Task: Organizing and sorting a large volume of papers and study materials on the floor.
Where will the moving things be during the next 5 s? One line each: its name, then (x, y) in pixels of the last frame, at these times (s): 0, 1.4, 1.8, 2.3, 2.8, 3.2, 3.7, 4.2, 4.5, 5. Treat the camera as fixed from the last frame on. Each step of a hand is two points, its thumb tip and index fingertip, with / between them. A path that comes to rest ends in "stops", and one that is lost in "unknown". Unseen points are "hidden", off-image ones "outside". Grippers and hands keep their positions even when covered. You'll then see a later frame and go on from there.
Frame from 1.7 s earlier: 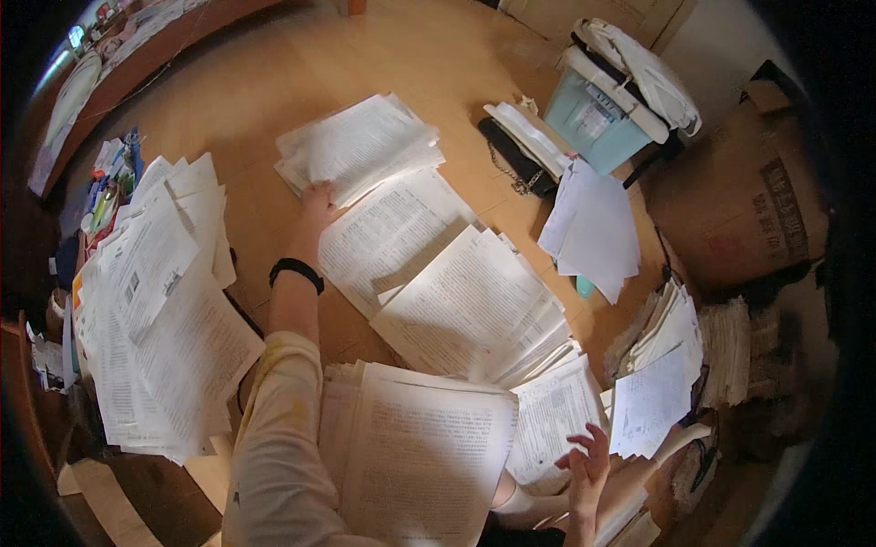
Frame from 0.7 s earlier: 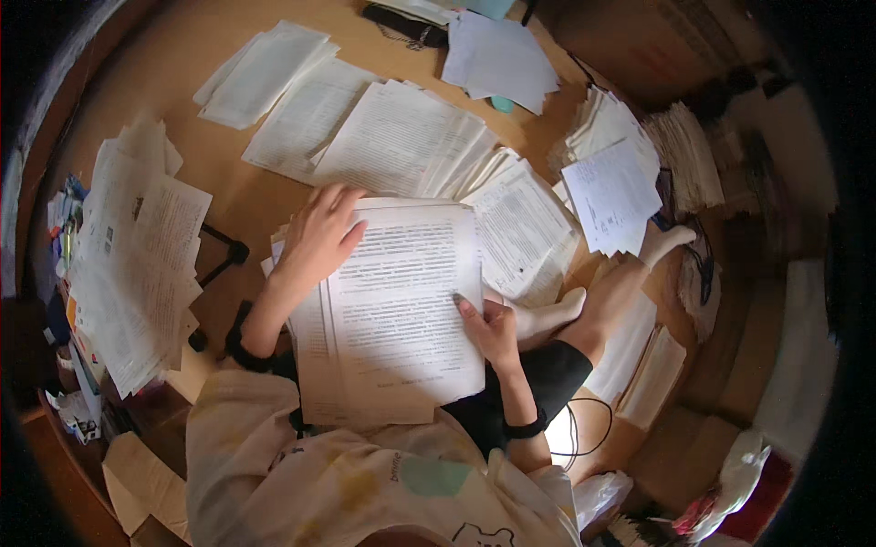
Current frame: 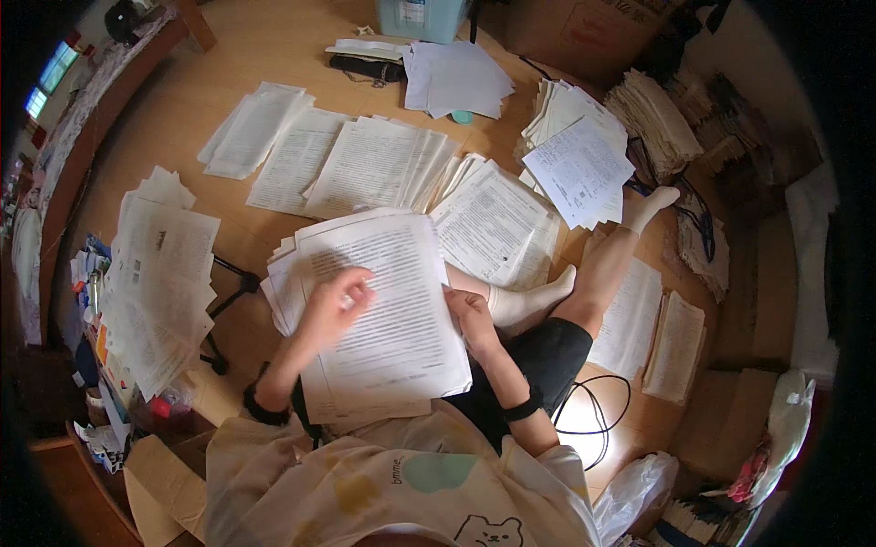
bluish handwritten answer sheet: hidden (404, 286) (382, 282) (535, 194) (572, 176) (559, 162) (573, 159) (522, 125) stops
single printed sheet with title: hidden hidden hidden hidden (363, 243) (368, 228) (360, 228) (371, 247) (404, 229) (616, 152)
folded printed exam paper: (383, 308) (274, 235) (236, 242) (353, 255) (406, 302) (388, 323) (362, 322) (361, 344) (360, 300) (390, 274)
left hand: (377, 296)/(371, 276) (181, 293)/(172, 277) (130, 284)/(118, 264) (323, 257)/(328, 248) (308, 283)/(323, 275) (323, 279)/(340, 266) (324, 280)/(337, 268) (326, 290)/(340, 285) (330, 281)/(304, 250) (335, 285)/(309, 261)
right hand: (443, 297)/(429, 295) (440, 307)/(429, 299) (431, 306)/(450, 274) (581, 235)/(577, 235) (597, 204)/(598, 209) (580, 210)/(573, 220) (587, 212)/(583, 214) (462, 274)/(463, 285) (499, 250)/(499, 252) (613, 214)/(609, 212)

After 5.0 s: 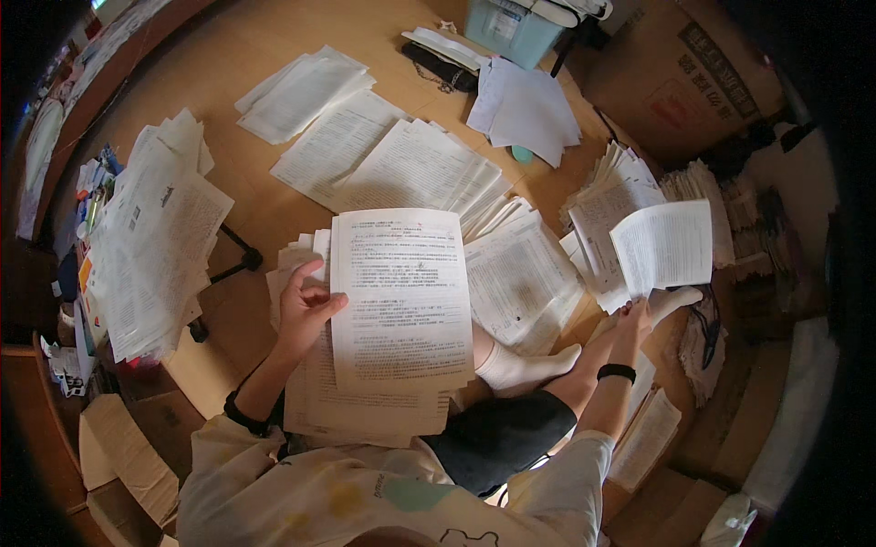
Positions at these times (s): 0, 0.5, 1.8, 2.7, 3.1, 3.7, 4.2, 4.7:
single printed sheet with title: (662, 246) (626, 247) stops
folded printed exam paper: (401, 298) (396, 300) (390, 315) (402, 310) (386, 312) (390, 315) (408, 325) (404, 327)
left hand: (343, 300)/(321, 264) (339, 297)/(340, 301) (322, 306)/(324, 312) (322, 311)/(320, 287) (312, 301)/(324, 306) (328, 311)/(332, 302) (331, 316)/(333, 312) (319, 315)/(327, 307)
right hand: (634, 299)/(631, 295) (632, 287)/(646, 280) (548, 349)/(543, 352) (370, 382)/(374, 380) (362, 386)/(365, 382) (467, 331)/(461, 320) (483, 342)/(495, 353) (410, 317)/(400, 318)

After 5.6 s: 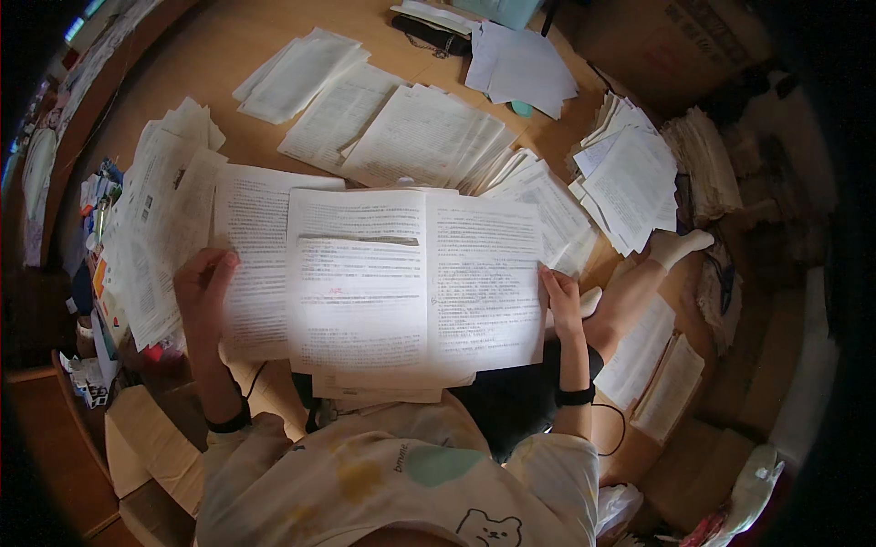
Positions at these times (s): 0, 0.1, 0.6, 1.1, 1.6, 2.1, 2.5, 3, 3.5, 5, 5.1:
folded printed exam paper: (255, 260) (243, 265) (437, 247) hidden hidden hidden hidden hidden hidden hidden hidden
folded exam paper with cut-out strip: (418, 280) (420, 280) (259, 294) (428, 280) (422, 266) (426, 286) (452, 299) (452, 275) (436, 263) (434, 276) (434, 277)
left hand: (231, 260)/(232, 261) (213, 265)/(213, 262) (95, 340)/(97, 322) (354, 262)/(359, 246) (345, 285)/(391, 275) (344, 282)/(362, 280) (282, 260)/(308, 244) (373, 253)/(395, 259) (280, 228)/(315, 234) (387, 255)/(391, 231) (387, 256)/(390, 230)
right hand: (543, 268)/(535, 283) (557, 267)/(545, 275) (390, 285)/(380, 269) (498, 303)/(489, 300) (378, 286)/(384, 296) (527, 269)/(515, 277) (632, 302)/(619, 290) (534, 284)/(513, 273) (583, 254)/(565, 246) (504, 293)/(487, 284) (506, 292)/(487, 283)

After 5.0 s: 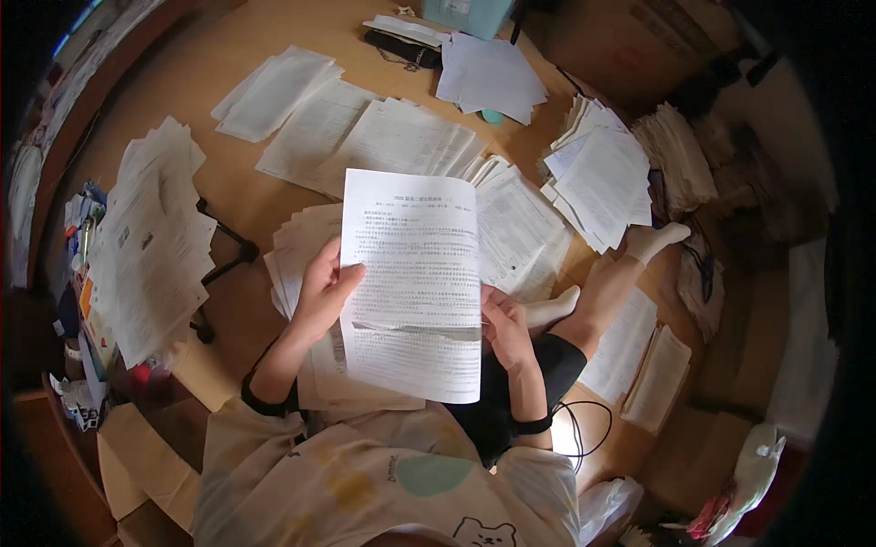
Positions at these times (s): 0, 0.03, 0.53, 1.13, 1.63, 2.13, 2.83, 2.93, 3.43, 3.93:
folded exam paper with cut-out strip: (412, 284) (412, 285) (409, 282) (425, 281) (439, 295) (417, 266) (420, 269) (424, 279) (546, 263) (543, 265)
left hand: (365, 266)/(368, 242) (365, 267)/(367, 241) (365, 263)/(345, 224) (373, 271)/(357, 227) (381, 288)/(378, 252) (359, 257)/(352, 232) (367, 265)/(364, 246) (367, 271)/(366, 251) (340, 285)/(311, 242) (339, 262)/(314, 226)
right hand: (481, 297)/(465, 290) (483, 295)/(465, 289) (466, 308)/(454, 290) (492, 291)/(477, 284) (528, 232)/(520, 234) (486, 299)/(473, 306) (487, 298)/(477, 306) (492, 292)/(482, 299) (566, 308)/(558, 305) (564, 310)/(554, 307)

